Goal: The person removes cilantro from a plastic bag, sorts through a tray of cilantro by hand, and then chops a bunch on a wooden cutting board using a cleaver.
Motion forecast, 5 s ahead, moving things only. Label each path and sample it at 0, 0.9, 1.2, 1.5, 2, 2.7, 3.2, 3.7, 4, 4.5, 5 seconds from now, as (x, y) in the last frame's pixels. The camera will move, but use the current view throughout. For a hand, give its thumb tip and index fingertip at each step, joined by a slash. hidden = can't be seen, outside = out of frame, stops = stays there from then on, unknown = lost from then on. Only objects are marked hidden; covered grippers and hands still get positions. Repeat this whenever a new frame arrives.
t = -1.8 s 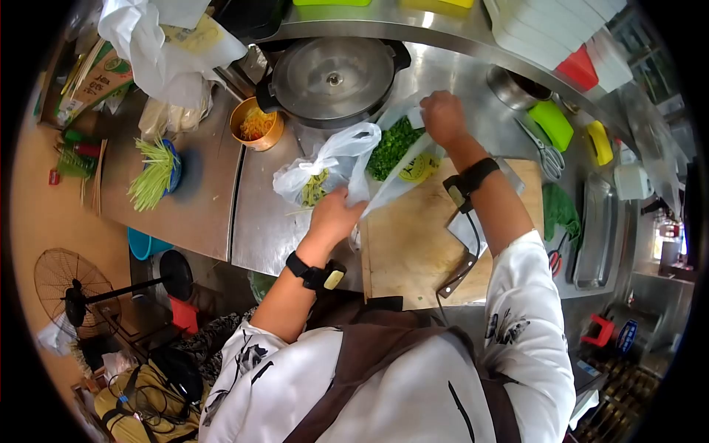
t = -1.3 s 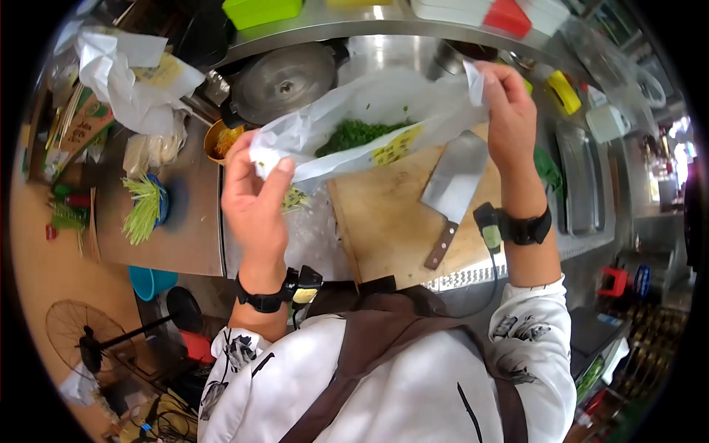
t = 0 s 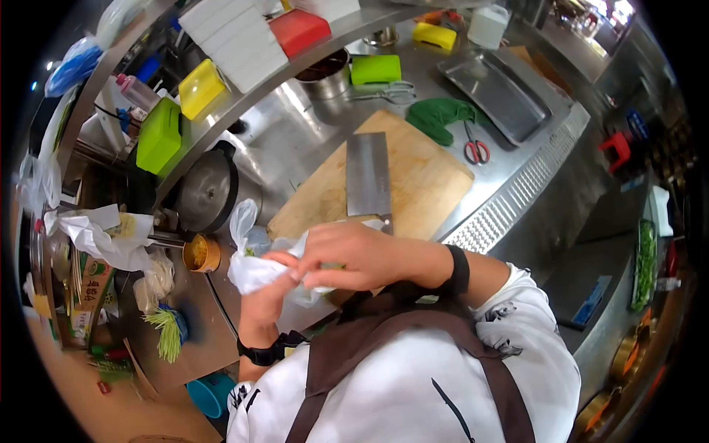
plastic bag of chopped greens: (290, 271) (326, 245) (321, 263) (350, 274) (343, 248) (349, 238) (334, 232) (345, 233) (352, 231) (352, 235) (337, 241)
left hand: (289, 270)/(289, 257) (255, 289)/(258, 276) (248, 273)/(265, 241) (333, 253)/(333, 244) (303, 243)/(319, 244) (337, 255)/(303, 223) (331, 244)/(315, 219) (329, 236)/(315, 214) (288, 249)/(294, 237) (347, 253)/(342, 247) (329, 251)/(327, 247)
right hand: (314, 277)/(312, 277) (397, 186)/(394, 184) (357, 202)/(358, 202) (317, 241)/(303, 230) (331, 252)/(322, 223) (328, 250)/(319, 238) (333, 252)/(328, 243) (312, 234)/(306, 215) (353, 200)/(360, 203) (328, 239)/(318, 232) (351, 255)/(350, 250)

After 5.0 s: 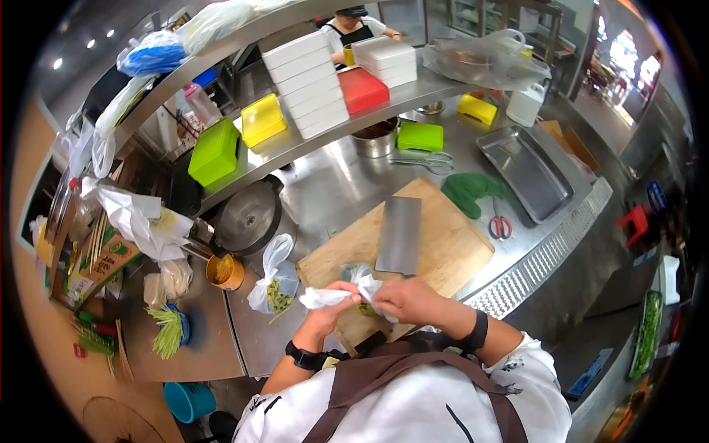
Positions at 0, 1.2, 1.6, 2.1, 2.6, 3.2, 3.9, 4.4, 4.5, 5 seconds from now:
plastic bag of chopped greens: (360, 290) (361, 283) (346, 219) (317, 211) (317, 211) (317, 211) hidden hidden hidden hidden
left hand: (358, 296)/(357, 293) (324, 296)/(321, 291) (293, 308)/(287, 297) (326, 302)/(311, 288) (330, 306)/(317, 288) (445, 273)/(437, 251) (615, 245)/(615, 240) (653, 277)/(654, 274) (658, 281)/(658, 278) (664, 299)/(661, 293)
right hand: (378, 303)/(378, 299) (347, 294)/(340, 277) (321, 216)/(327, 198) (408, 251)/(415, 228) (455, 260)/(473, 244) (570, 309)/(578, 303) (623, 340)/(625, 344) (635, 367)/(635, 372) (639, 365)/(639, 369) (663, 327)/(664, 328)

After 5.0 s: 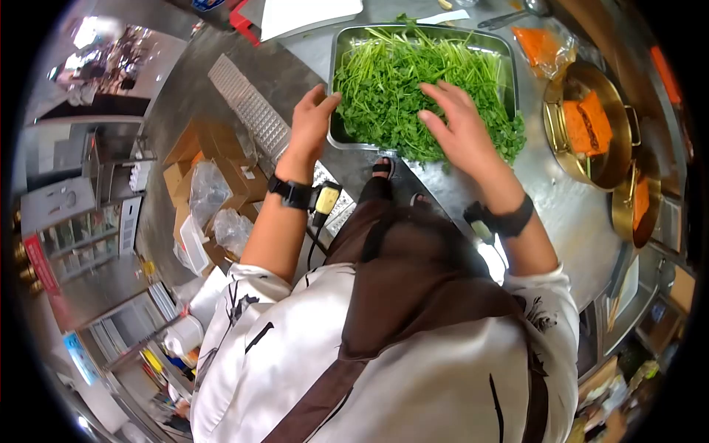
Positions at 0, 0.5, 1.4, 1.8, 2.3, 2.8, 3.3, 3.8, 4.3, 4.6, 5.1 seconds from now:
bunch of cilantro: (371, 94) (379, 96) (372, 100) (360, 87) (350, 89) (375, 96) (393, 107) (395, 105) (375, 100) (368, 99) (362, 98)
loose pile of cilantro: (465, 89) (465, 89) (465, 89) (465, 89) (465, 89) (475, 86) (488, 101) (528, 99) (486, 94) (494, 106) (494, 106)
left hand: (340, 91)/(327, 84) (376, 70)/(357, 62) (379, 75)/(381, 79) (357, 63)/(365, 66) (339, 71)/(347, 72) (380, 74)/(381, 72) (395, 87)/(388, 79) (397, 86)/(393, 75) (369, 80)/(372, 75) (360, 82)/(365, 75) (355, 80)/(360, 74)
right hand: (425, 112)/(427, 83) (471, 98)/(471, 87) (402, 95)/(419, 93) (390, 79)/(387, 62) (434, 98)/(439, 82) (426, 88)/(472, 54) (492, 90)/(524, 77) (538, 69)/(544, 63) (477, 80)/(504, 53) (448, 100)/(452, 97) (446, 78)/(448, 74)

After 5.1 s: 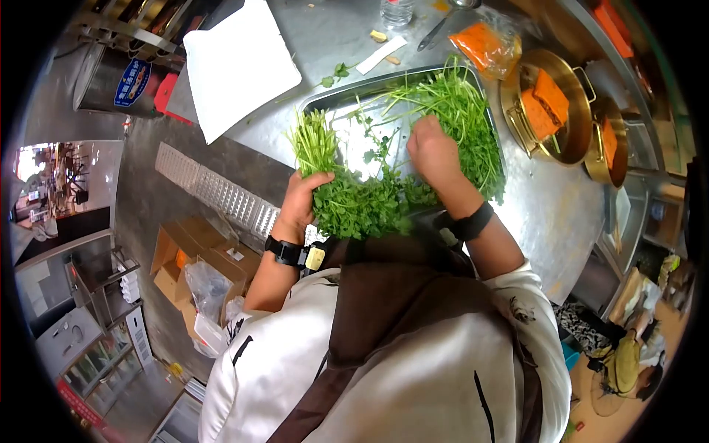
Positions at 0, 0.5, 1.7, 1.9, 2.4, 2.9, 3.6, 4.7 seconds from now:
bunch of cilantro: (343, 186) (343, 187) (349, 185) (347, 186) (340, 186) (343, 184) (366, 177) (331, 173)
small cilantro sprig: hidden hidden (555, 185) (534, 190) stops
left hand: (331, 172)/(329, 159) (332, 171)/(331, 160) (335, 168)/(339, 162) (334, 167)/(337, 164) (326, 174)/(326, 163) (333, 164)/(336, 160) (365, 149)/(359, 138) (308, 146)/(321, 113)
right hand: (415, 134)/(415, 128) (390, 139)/(389, 133) (580, 186)/(578, 179) (557, 191)/(561, 185) (378, 134)/(374, 129) (436, 137)/(438, 136) (415, 170)/(419, 138) (452, 136)/(484, 113)

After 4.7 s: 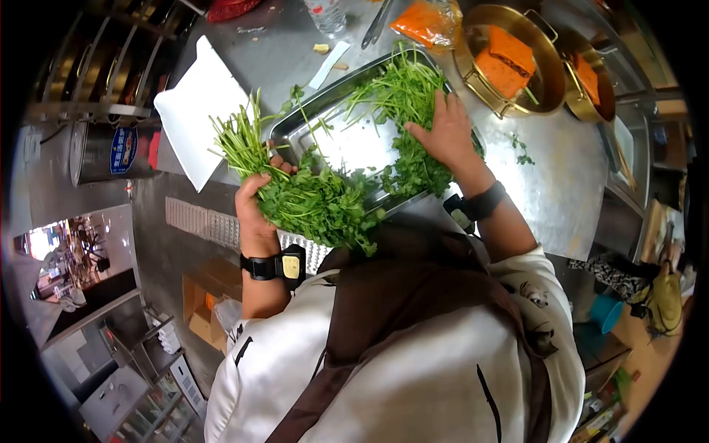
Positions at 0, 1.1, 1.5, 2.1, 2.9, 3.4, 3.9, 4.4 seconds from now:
bunch of cilantro: (297, 190) (256, 224) (255, 222) (266, 204) (296, 175) (332, 157) (345, 130) (275, 164)
loose pile of cilantro: (412, 124) (397, 100) (397, 100) (397, 100) (408, 123) (419, 110) (419, 110) (426, 132)
leafy cilantro sprig: (294, 97) (294, 97) (320, 98) (376, 104) hidden hidden hidden hidden
left hand: (267, 173)/(276, 140) (218, 219)/(224, 185) (219, 221)/(228, 187) (227, 191)/(239, 161) (254, 155)/(264, 127) (299, 128)/(311, 109) (354, 113)/(349, 101) (230, 140)/(231, 133)
right hand: (412, 121)/(438, 88) (336, 131)/(340, 130) (287, 99)/(282, 96) (385, 96)/(390, 92) (433, 114)/(444, 97) (341, 109)/(337, 114) (341, 150)/(339, 103) (436, 127)/(448, 94)

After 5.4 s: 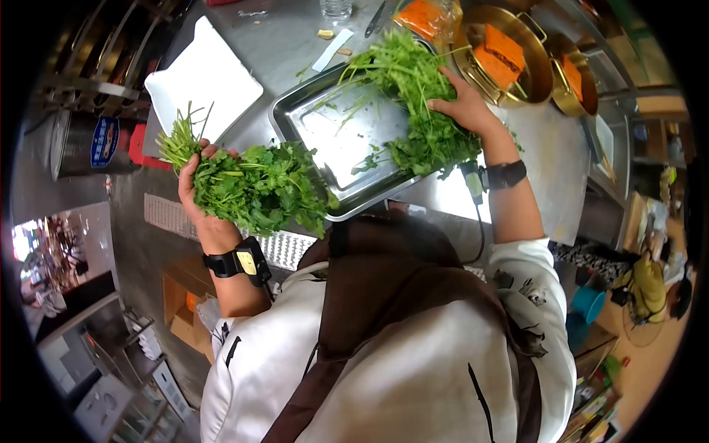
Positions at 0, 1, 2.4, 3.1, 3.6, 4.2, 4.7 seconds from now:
bunch of cilantro: (246, 183) (408, 130) (590, 366) (523, 435) (508, 417) (511, 410) (516, 413)
loose pile of cilantro: (421, 102) (476, 158) hidden hidden hidden hidden hidden
cleaver with wooden handle: hidden hidden (487, 422) (486, 432) (492, 437) stops
left hand: (194, 155)/(202, 141) (409, 114)/(402, 73) (606, 365)/(605, 366) (520, 442)/(517, 441) (502, 426)/(500, 424) (509, 418)/(504, 417) (515, 421)/(511, 422)
right hand: (433, 97)/(446, 67) (539, 271)/(540, 264) (502, 404)/(497, 410) (493, 408)/(489, 407) (493, 413)/(489, 418) (504, 410)/(502, 411) (494, 424)/(494, 423)

